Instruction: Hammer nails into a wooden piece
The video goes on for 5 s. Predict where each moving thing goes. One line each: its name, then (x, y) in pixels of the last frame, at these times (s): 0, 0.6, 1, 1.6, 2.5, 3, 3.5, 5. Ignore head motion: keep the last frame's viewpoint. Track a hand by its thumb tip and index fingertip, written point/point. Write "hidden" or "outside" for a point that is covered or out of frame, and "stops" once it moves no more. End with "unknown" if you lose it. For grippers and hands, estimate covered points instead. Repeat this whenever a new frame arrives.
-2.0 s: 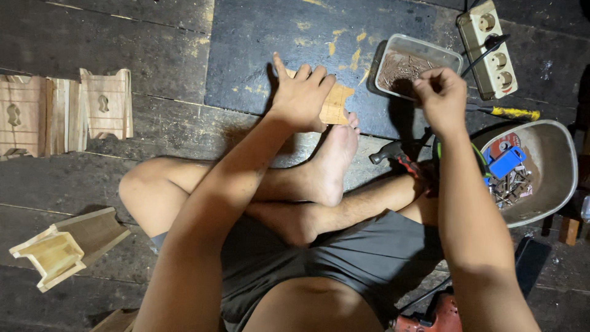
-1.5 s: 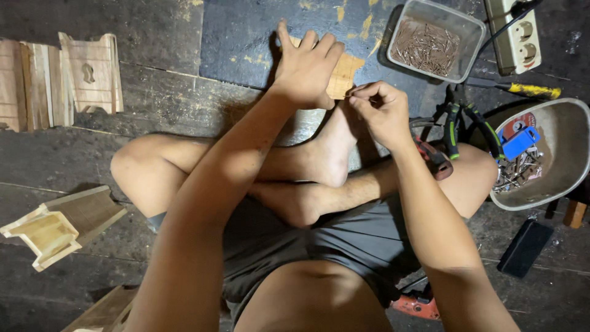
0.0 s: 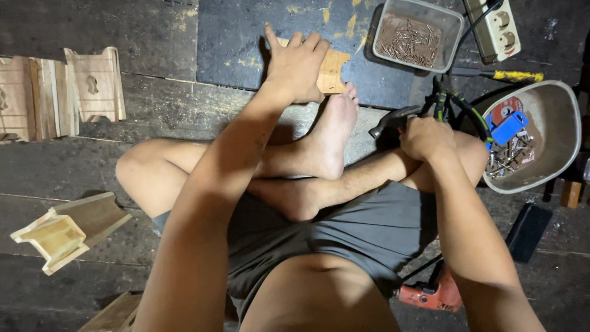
claw hammer with red and black handle: (406, 127) (406, 119) (406, 120) (406, 119) (353, 108) (367, 106) (358, 109) (351, 112)
left hand: (322, 95)/(323, 46) (317, 96)/(320, 45) (315, 91)/(319, 44) (314, 92)/(322, 43) (315, 95)/(321, 51) (318, 94)/(316, 64) (317, 95)/(321, 55) (319, 95)/(320, 48)
right hand: (400, 133)/(413, 134) (404, 129)/(414, 128) (403, 132)/(413, 128) (402, 128)/(413, 126) (350, 125)/(354, 95) (357, 134)/(366, 120) (353, 125)/(364, 97) (349, 129)/(356, 103)

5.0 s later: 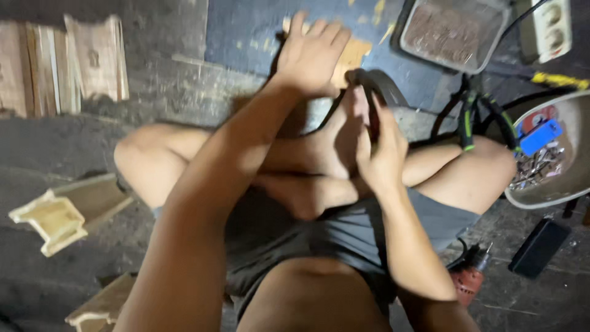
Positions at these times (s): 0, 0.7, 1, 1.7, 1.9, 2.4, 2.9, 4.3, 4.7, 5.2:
wooden box piece with cutout: (341, 55) (339, 43) (339, 55) (385, 92) (396, 66) (354, 46) (339, 43) (348, 48) stops
claw hammer with red and black handle: (373, 109) (385, 101) (396, 113) (389, 122) (387, 124) (383, 129) stops
left hand: (338, 85)/(345, 31) (340, 80)/(346, 28) (334, 89)/(342, 34) (347, 143)/(373, 90) (345, 125)/(368, 34) (324, 64)/(325, 14) (309, 78)/(301, 35) (310, 72)/(297, 74) (308, 69)/(324, 46) (307, 71)/(324, 44)
right hand: (369, 127)/(380, 99) (367, 126)/(370, 108) (381, 125)/(403, 88) (456, 66)/(426, 27) (451, 49)/(448, 11) (355, 87)/(400, 34) (370, 69)/(384, 53) (370, 78)/(391, 76) (381, 79)/(389, 74) (437, 36)/(440, 20)

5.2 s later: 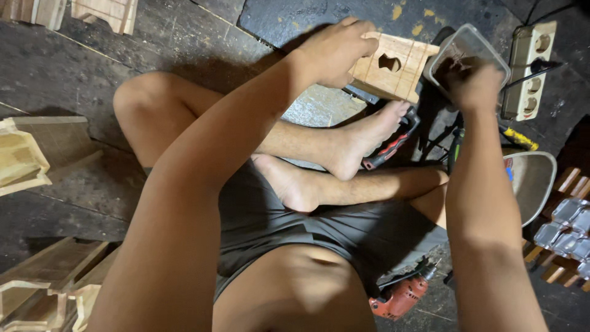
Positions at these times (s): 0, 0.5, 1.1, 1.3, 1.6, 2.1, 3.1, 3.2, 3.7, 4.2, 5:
claw hammer with red and black handle: (393, 146) (393, 146) (393, 146) (393, 146) (393, 146) (393, 146) (393, 146) (393, 146) (393, 146) (445, 151) (407, 101)
small nail: hidden hidden (468, 78) (473, 79) (465, 88) (368, 79) (363, 75) (365, 77) (362, 74) (362, 74) hidden
left hand: (343, 74)/(367, 55) (346, 79)/(361, 57) (347, 80)/(360, 58) (347, 81)/(362, 58) (346, 81)/(362, 59) (349, 81)/(360, 59) (347, 77)/(354, 66) (348, 78)/(358, 65) (347, 72)/(362, 64) (356, 67)/(357, 67) (345, 69)/(354, 70)
right hand: (450, 80)/(455, 67) (452, 75)/(460, 77) (468, 78)/(480, 72) (478, 77)/(488, 78) (465, 87)/(475, 91) (372, 79)/(373, 81) (370, 86)/(370, 83) (371, 85)/(369, 83) (400, 140)/(422, 143) (430, 156)/(456, 153) (394, 128)/(416, 89)

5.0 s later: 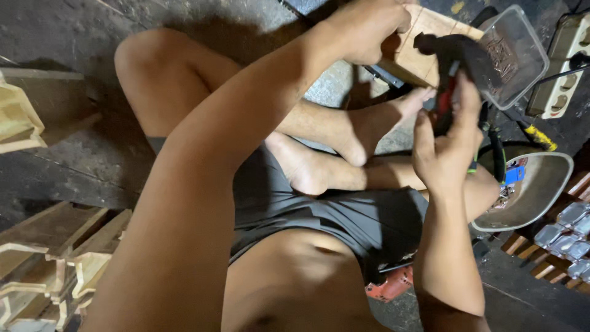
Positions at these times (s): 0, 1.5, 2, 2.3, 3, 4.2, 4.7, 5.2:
claw hammer with red and black handle: (449, 88) (423, 81) (413, 81) (430, 94) (444, 151) (402, 156) stops
left hand: (374, 44)/(384, 45) (377, 49)/(390, 44) (370, 44)/(412, 2) (378, 52)/(411, 5) (414, 74)/(444, 48) (416, 85)/(434, 54) (418, 85)/(439, 46) (421, 84)/(438, 46)
right hand: (425, 116)/(459, 75) (406, 120)/(433, 82) (407, 118)/(427, 80) (410, 116)/(434, 88) (435, 153)/(446, 145) (429, 88)/(459, 77) (429, 84)/(445, 92) (493, 61)/(499, 60)

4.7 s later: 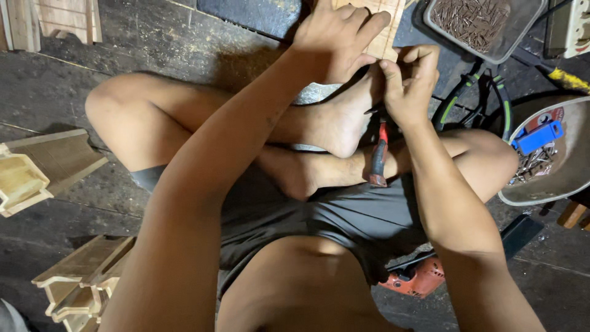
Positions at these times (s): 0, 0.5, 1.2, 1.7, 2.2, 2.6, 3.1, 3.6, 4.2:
wooden box piece with cutout: (367, 23) (366, 26) (369, 30) (371, 22) (372, 18) (373, 17) (376, 10) (368, 16) (371, 8)
small nail: hidden hidden hidden (393, 49) (387, 48) (386, 47) (377, 49) (387, 47) (380, 47)
right hand: (387, 57)/(407, 61) (484, 7)/(490, 4) (487, 20)/(501, 16) (396, 46)/(403, 29) (396, 48)/(396, 33) (396, 50)/(393, 36) (392, 51)/(389, 45) (406, 68)/(429, 40) (379, 48)/(388, 46)

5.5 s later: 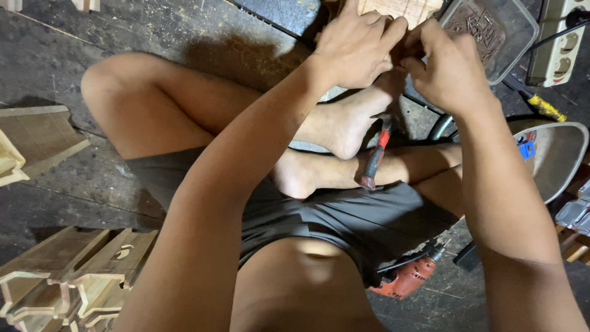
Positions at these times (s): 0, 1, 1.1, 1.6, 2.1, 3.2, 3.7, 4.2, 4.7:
wooden box piece with cutout: (392, 18) (390, 23) (390, 25) (390, 27) (390, 24) (392, 24) (385, 19) (383, 19) (379, 21)
claw hammer with red and black handle: (381, 146) (381, 146) (381, 146) (459, 141) (435, 92) (462, 102) (452, 102) (448, 107) (432, 103)
left hand: (391, 64)/(394, 28) (392, 66)/(397, 25) (395, 65)/(398, 24) (393, 66)/(398, 22) (384, 62)/(394, 25) (383, 59)/(390, 29) (376, 53)/(388, 23) (371, 59)/(389, 31) (376, 57)/(376, 37)
right hand: (413, 63)/(416, 47) (396, 96)/(430, 87) (376, 128)/(408, 122) (451, 145)/(461, 118) (418, 111)/(448, 77) (427, 120)/(443, 106) (417, 117)/(429, 114) (414, 123)/(426, 115) (408, 124)/(421, 106)

